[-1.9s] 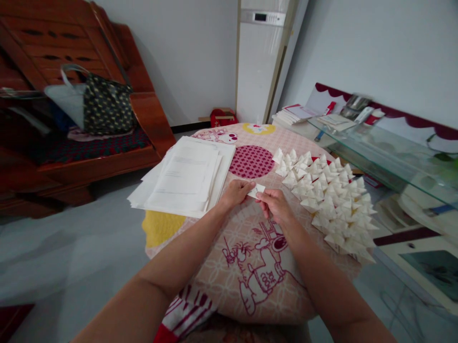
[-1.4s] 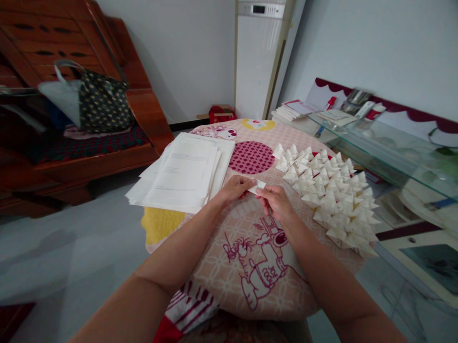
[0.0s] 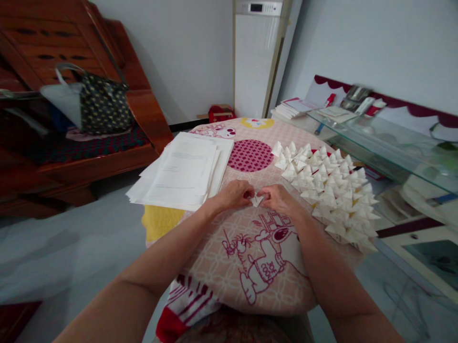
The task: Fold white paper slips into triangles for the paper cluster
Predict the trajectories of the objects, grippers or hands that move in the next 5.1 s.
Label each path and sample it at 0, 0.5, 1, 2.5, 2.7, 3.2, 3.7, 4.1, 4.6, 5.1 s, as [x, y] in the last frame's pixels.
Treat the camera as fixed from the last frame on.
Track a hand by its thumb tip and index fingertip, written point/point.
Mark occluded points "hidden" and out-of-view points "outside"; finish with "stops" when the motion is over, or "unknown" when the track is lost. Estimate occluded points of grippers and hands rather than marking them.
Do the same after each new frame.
small folded white paper slip: [257, 200] [256, 200] [254, 199] [256, 200] [257, 199] [257, 201] [254, 199] [256, 199] [256, 185] [255, 186]
left hand: [249, 201]/[252, 200] [251, 200]/[251, 203] [247, 196]/[244, 201] [247, 196]/[257, 197] [247, 196]/[257, 196] [252, 195]/[255, 195] [244, 197]/[256, 192] [251, 198]/[255, 193] [254, 189]/[254, 185] [250, 189]/[252, 186]
right hand: [261, 204]/[256, 202] [260, 202]/[259, 204] [261, 196]/[263, 201] [259, 197]/[262, 197] [262, 197]/[262, 196] [257, 196]/[262, 196] [258, 197]/[262, 196] [258, 197]/[262, 197] [257, 192]/[260, 195] [259, 191]/[263, 197]

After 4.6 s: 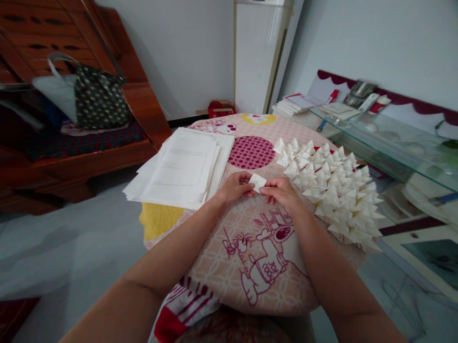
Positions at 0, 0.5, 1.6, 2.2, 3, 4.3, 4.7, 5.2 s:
small folded white paper slip: [258, 182] [256, 184] [254, 195] [253, 192] [254, 192] [256, 191] stops
left hand: [255, 187]/[256, 182] [252, 187]/[253, 184] [249, 198]/[250, 202] [248, 191]/[245, 196] [248, 191]/[244, 193] [253, 193]/[252, 189] [255, 191]/[254, 189] [255, 190]/[255, 187]
right hand: [258, 189]/[261, 193] [260, 189]/[265, 195] [256, 199]/[257, 205] [258, 193]/[260, 200] [259, 193]/[258, 196] [261, 189]/[264, 196] stops

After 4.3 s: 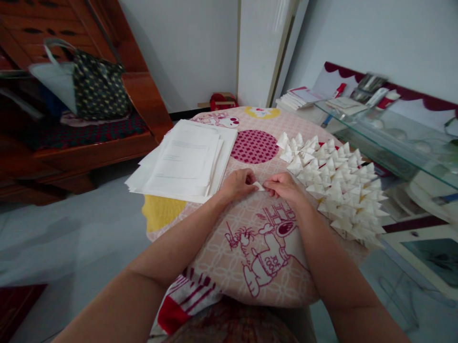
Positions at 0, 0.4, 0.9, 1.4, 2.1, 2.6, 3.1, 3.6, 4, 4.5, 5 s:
small folded white paper slip: [258, 186] [257, 183] [258, 183] [261, 179] [262, 180] [263, 177] [261, 178] [260, 178] [258, 177] [255, 184] [254, 186]
left hand: [255, 188]/[255, 184] [257, 186]/[256, 184] [258, 185]/[258, 182] [261, 179]/[256, 185] [260, 185]/[255, 191] [258, 182]/[253, 187] [267, 184]/[257, 192] [267, 180]/[258, 191] [262, 181]/[253, 190] [255, 192]/[256, 181] [251, 189]/[254, 184]
right hand: [263, 184]/[266, 191] [262, 186]/[267, 192] [262, 184]/[266, 189] [263, 181]/[267, 187] [264, 182]/[268, 188] [264, 180]/[268, 187] [262, 182]/[266, 188] [264, 180]/[268, 190] [261, 179]/[266, 190] [263, 185]/[262, 180] [259, 187]/[255, 186]

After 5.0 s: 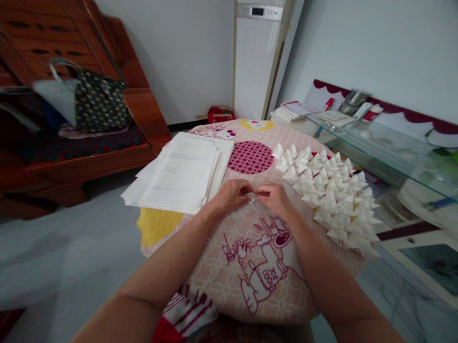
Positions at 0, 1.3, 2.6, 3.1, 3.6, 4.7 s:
left hand: [248, 199]/[251, 194] [244, 191]/[245, 193] [239, 191]/[244, 187] [239, 192]/[248, 187] [248, 193]/[251, 193] [247, 193]/[249, 193]

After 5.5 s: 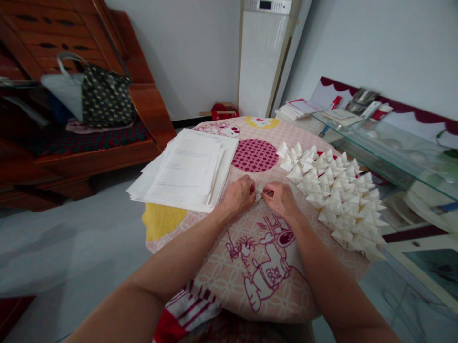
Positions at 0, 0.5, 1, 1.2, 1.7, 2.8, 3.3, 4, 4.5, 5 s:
small folded white paper slip: [259, 194] [259, 194] [257, 192] [258, 192] [274, 171] [295, 174] stops
left hand: [251, 191]/[252, 192] [249, 191]/[252, 191] [247, 191]/[251, 191] [249, 191]/[251, 191] [246, 184]/[249, 179] [248, 188]/[251, 187] [244, 184]/[244, 187] [205, 180]/[204, 164] [198, 176]/[202, 167] [204, 198]/[211, 174]
right hand: [264, 193]/[263, 195] [266, 190]/[265, 198] [263, 192]/[263, 194] [267, 195]/[266, 198] [281, 181]/[278, 184] [302, 172]/[298, 176] [262, 188]/[262, 194] stops

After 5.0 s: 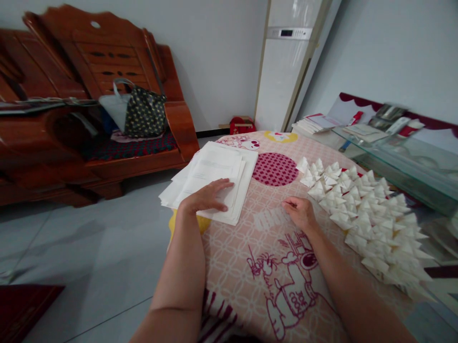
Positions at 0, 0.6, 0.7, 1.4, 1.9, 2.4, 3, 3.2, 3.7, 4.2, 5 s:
left hand: [225, 207]/[232, 184] [221, 197]/[227, 181] [223, 203]/[229, 184] [231, 203]/[231, 190] [229, 204]/[230, 192] [227, 204]/[230, 192] [223, 193]/[221, 197] [227, 197]/[223, 198] [235, 199]/[229, 197] [234, 198]/[229, 196] [227, 196]/[228, 198]

